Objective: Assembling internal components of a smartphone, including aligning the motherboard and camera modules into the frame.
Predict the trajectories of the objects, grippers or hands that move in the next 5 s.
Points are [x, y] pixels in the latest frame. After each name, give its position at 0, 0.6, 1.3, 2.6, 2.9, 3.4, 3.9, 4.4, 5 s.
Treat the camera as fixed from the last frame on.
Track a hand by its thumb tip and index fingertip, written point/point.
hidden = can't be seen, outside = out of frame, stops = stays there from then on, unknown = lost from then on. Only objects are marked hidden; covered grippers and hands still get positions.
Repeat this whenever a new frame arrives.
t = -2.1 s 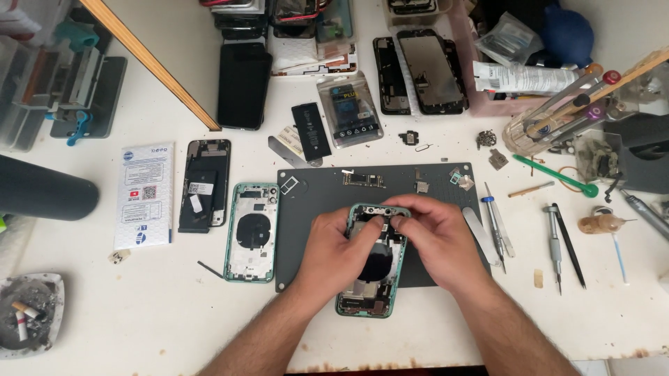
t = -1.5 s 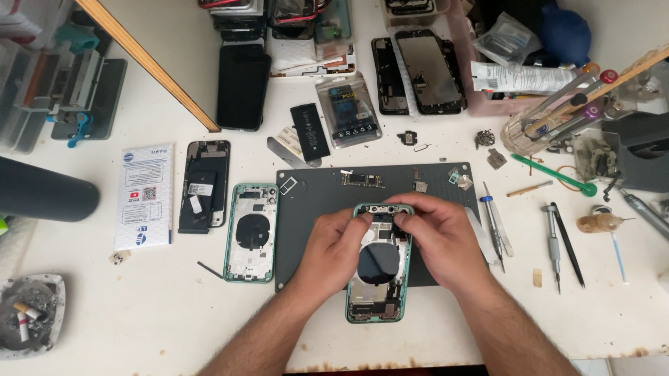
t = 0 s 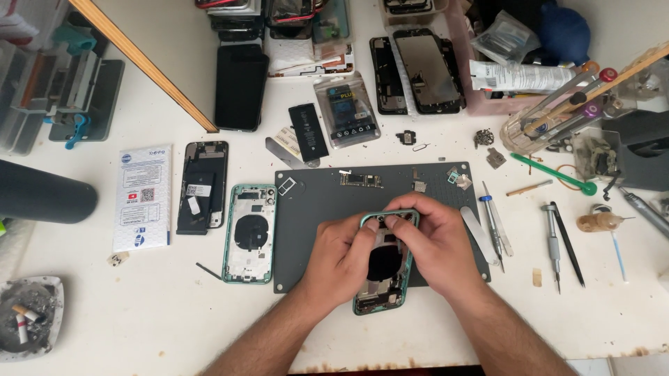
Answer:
green phone frame with internal components: [385, 262] [385, 264] [389, 263] [387, 252] [387, 251] [388, 248] [388, 249] [387, 254] [391, 256]
small camera module with flex cables: [383, 218] [382, 217] [382, 213] [384, 204] stops
left hand: [369, 217]/[365, 254] [373, 218]/[365, 254] [374, 221]/[362, 248] [371, 211]/[372, 243] [374, 209]/[375, 243] [372, 209]/[375, 241] [377, 208]/[376, 243] [372, 209]/[373, 242] [376, 214]/[374, 248]
right hand: [392, 217]/[388, 211] [392, 220]/[385, 214] [388, 217]/[384, 202] [392, 212]/[394, 195] [390, 211]/[392, 195] [398, 213]/[394, 196] [398, 216]/[395, 198] [398, 208]/[388, 186] [396, 212]/[388, 192]

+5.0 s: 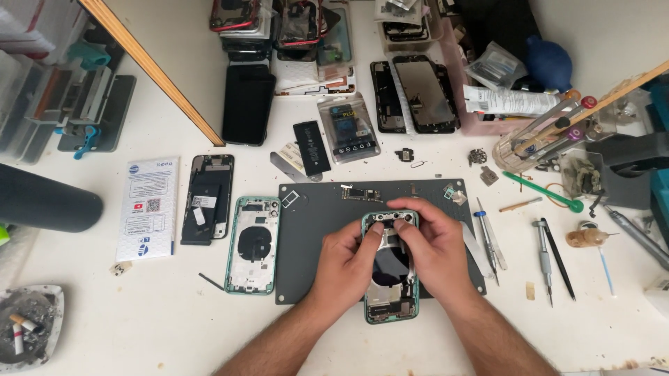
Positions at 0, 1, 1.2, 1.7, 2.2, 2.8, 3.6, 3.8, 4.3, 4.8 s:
green phone frame with internal components: [391, 266] [386, 267] [384, 267] [384, 267] [384, 268] [386, 267] [386, 255] [386, 251] [388, 256] [390, 259]
left hand: [377, 226]/[375, 258] [372, 226]/[369, 256] [370, 224]/[366, 255] [369, 227]/[369, 257] [374, 229]/[375, 255] [379, 230]/[369, 255] [384, 240]/[385, 230] stops
right hand: [396, 224]/[388, 205] [387, 222]/[387, 206] [388, 232]/[385, 208] [394, 233]/[384, 204] [391, 229]/[381, 201] [390, 226]/[382, 210] [394, 235]/[388, 222] [399, 245]/[391, 222] [399, 241]/[390, 219] [395, 234]/[391, 225]

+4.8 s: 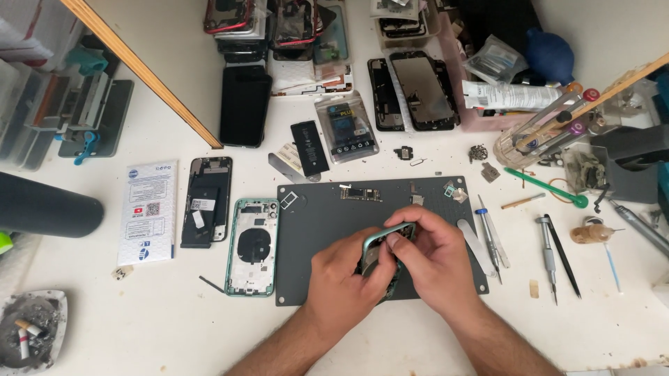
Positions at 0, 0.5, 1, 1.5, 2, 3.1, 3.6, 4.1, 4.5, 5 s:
green phone frame with internal components: [388, 261] [390, 275] [392, 272] [393, 273] [388, 280] [387, 272] [380, 256] [380, 248] stops
small camera module with flex cables: hidden hidden hidden hidden [381, 224] [380, 217] [374, 205] stops
left hand: [382, 242]/[384, 233] [377, 243]/[383, 255] [378, 246]/[390, 247] [381, 244]/[390, 249] [374, 235]/[367, 262] [371, 229]/[370, 255] [361, 222]/[369, 241] [363, 218]/[373, 232] [364, 214]/[378, 223] [367, 216]/[377, 226]
right hand: [393, 235]/[388, 226] [392, 233]/[386, 225] [396, 235]/[390, 223] [395, 233]/[390, 223] [397, 240]/[380, 210] [407, 224]/[401, 198] [503, 337]/[472, 323] [422, 219]/[436, 193] [400, 221]/[403, 186] [393, 222]/[396, 192]

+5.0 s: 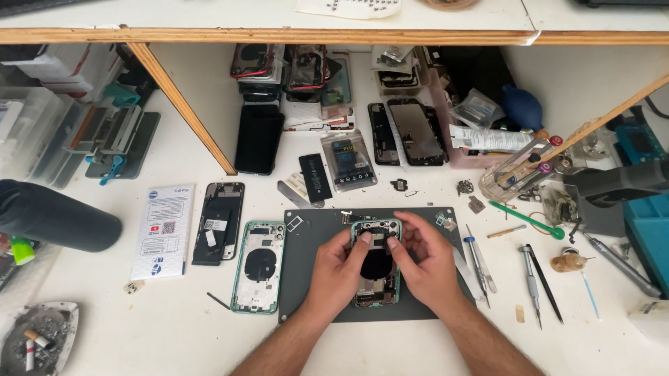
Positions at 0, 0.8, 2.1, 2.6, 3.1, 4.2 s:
green phone frame with internal components: [376, 262] [381, 261] [386, 259] [375, 265] [363, 281] [369, 281]
small camera module with flex cables: [374, 225] [387, 223] [402, 222] [415, 213] [383, 227] [362, 235]
left hand: [368, 236]/[376, 245] [369, 247]/[374, 259] [362, 241]/[376, 239] [355, 262]/[347, 225] [342, 307]/[322, 248] [348, 299]/[325, 258]
right hand: [391, 242]/[393, 215] [387, 235]/[392, 225] [408, 231]/[411, 229] [419, 222]/[422, 218] [401, 233]/[401, 228] [475, 267]/[475, 266]

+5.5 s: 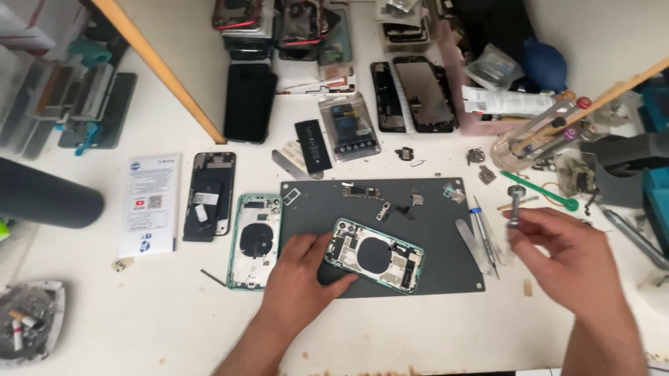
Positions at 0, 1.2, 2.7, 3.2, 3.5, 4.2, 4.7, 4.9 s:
silver precision screwdriver: [515, 214] [353, 227] [359, 249] [362, 247] [363, 244] [357, 246] [362, 241] [361, 242]
left hand: [354, 276]/[328, 236] [363, 284]/[340, 248] stops
right hand: [515, 239]/[513, 216] [359, 243]/[378, 213] [362, 248]/[366, 224] [364, 249]/[372, 220] stops

